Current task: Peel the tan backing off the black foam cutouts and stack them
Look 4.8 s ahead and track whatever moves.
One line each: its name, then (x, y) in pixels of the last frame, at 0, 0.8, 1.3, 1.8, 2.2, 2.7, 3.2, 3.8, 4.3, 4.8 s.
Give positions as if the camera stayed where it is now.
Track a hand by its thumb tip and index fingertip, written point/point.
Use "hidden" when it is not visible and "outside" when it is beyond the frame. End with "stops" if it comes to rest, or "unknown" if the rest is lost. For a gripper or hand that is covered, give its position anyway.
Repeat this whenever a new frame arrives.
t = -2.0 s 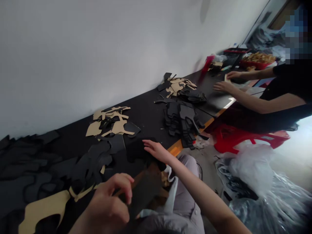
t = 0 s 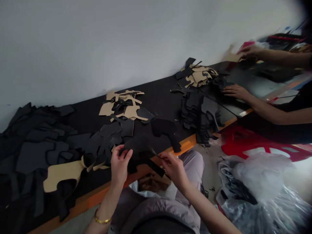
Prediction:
large black foam cutout: (138, 144) (134, 154) (136, 149) (136, 150) (136, 150) (137, 148) stops
left hand: (130, 151)/(124, 148) (123, 157)/(117, 154) (127, 152)/(122, 149) stops
right hand: (163, 160)/(160, 160) (164, 167)/(159, 164) (161, 162)/(153, 158) (160, 162)/(153, 158) (161, 162)/(152, 157) (160, 163)/(151, 159) (158, 165)/(151, 161) (162, 162)/(157, 164) (161, 164)/(157, 165) (163, 153)/(152, 144)

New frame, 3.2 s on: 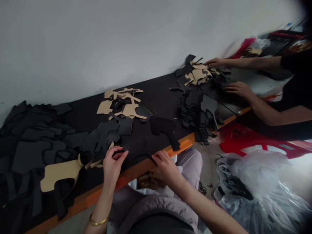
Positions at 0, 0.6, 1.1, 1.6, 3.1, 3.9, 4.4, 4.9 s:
large black foam cutout: (136, 147) (136, 146) (136, 146) (136, 147) (134, 151) (129, 152) (133, 154) (135, 153)
left hand: (127, 152)/(122, 150) (127, 151)/(122, 149) (127, 151)/(122, 149) (127, 151)/(122, 148) (125, 146)/(126, 147) (144, 155)/(137, 142) (138, 158)/(129, 146) (129, 127)/(134, 123)
right hand: (156, 164)/(150, 159) (161, 160)/(156, 163) (160, 162)/(156, 164) (161, 152)/(151, 142) (138, 166)/(136, 151) (140, 165)/(135, 151) (143, 162)/(136, 151) (155, 159)/(143, 151)

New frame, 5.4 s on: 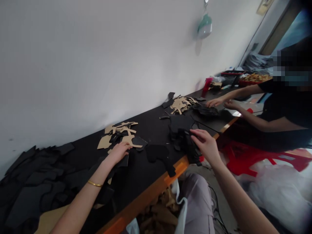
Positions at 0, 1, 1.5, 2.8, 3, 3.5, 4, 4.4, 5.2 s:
long-tailed black foam cutout: (122, 159) (149, 150) (154, 175) (124, 177) (125, 176) (142, 178) (142, 173) (151, 192) (151, 191)
tan-backed foam cutout: (128, 140) (127, 148) (125, 154) (91, 150) (91, 150) (106, 157) (115, 182) stops
left hand: (127, 153)/(133, 148) (125, 164)/(128, 160) (127, 176)/(129, 176) (82, 150)/(82, 156) (98, 153)/(95, 161) (112, 158)/(109, 165) (140, 176)/(138, 170) (149, 175)/(147, 176) (148, 194)/(156, 194)
right hand: (192, 135)/(190, 130) (155, 154)/(154, 152) (162, 171)/(159, 162) (132, 176)/(129, 163) (137, 173)/(132, 164) (141, 168)/(142, 164) (144, 162)/(140, 161) (151, 173)/(149, 175) (157, 174)/(158, 176)

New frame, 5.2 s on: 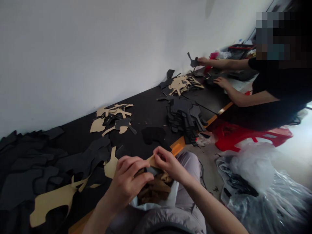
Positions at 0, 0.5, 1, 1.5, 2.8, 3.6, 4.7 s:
long-tailed black foam cutout: (148, 172) (147, 194) (115, 156) (120, 158) (136, 161) (120, 153) (151, 132)
tan backing paper: (154, 161) (190, 163) (163, 177) hidden hidden hidden hidden
left hand: (146, 177)/(154, 177) (123, 194)/(120, 195) (107, 155)/(102, 151) (127, 151)/(126, 150) (125, 160)/(121, 155) (109, 151)/(104, 145) (144, 132)/(142, 128)
right hand: (154, 157)/(155, 159) (195, 153)/(196, 155) (166, 174)/(161, 172) (145, 171)/(141, 172) (148, 166)/(147, 170) (161, 191)/(161, 195) (168, 145)/(164, 142)

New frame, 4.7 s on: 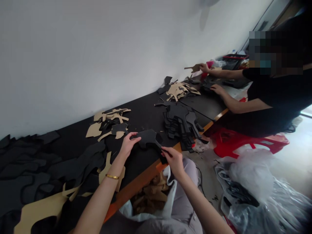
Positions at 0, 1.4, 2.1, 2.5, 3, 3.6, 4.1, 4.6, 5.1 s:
right hand: (163, 151)/(160, 149) (164, 152)/(160, 149) (162, 152)/(159, 152) (163, 152)/(159, 153) (164, 153)/(159, 154) (168, 156)/(160, 155) (165, 147)/(157, 140) (144, 151)/(144, 138) unknown

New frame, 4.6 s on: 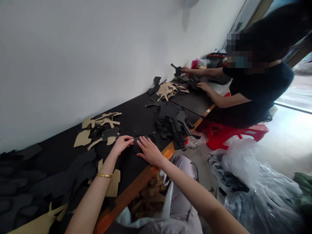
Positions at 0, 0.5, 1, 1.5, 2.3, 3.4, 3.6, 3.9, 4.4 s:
long-tailed black foam cutout: (142, 143) (140, 144) (140, 144) (138, 143) (143, 151) hidden hidden hidden hidden
small black foam cutout: (111, 133) (111, 133) (111, 133) (111, 133) (111, 133) (110, 134) (111, 131) (136, 164) (145, 185)
left hand: (135, 139)/(134, 139) (133, 141)/(133, 140) (131, 137)/(129, 142) (136, 139)/(132, 135) (136, 148)/(131, 139) (110, 136)/(101, 132) (108, 133)/(100, 128) (129, 153)/(129, 155) (144, 174)/(145, 175)

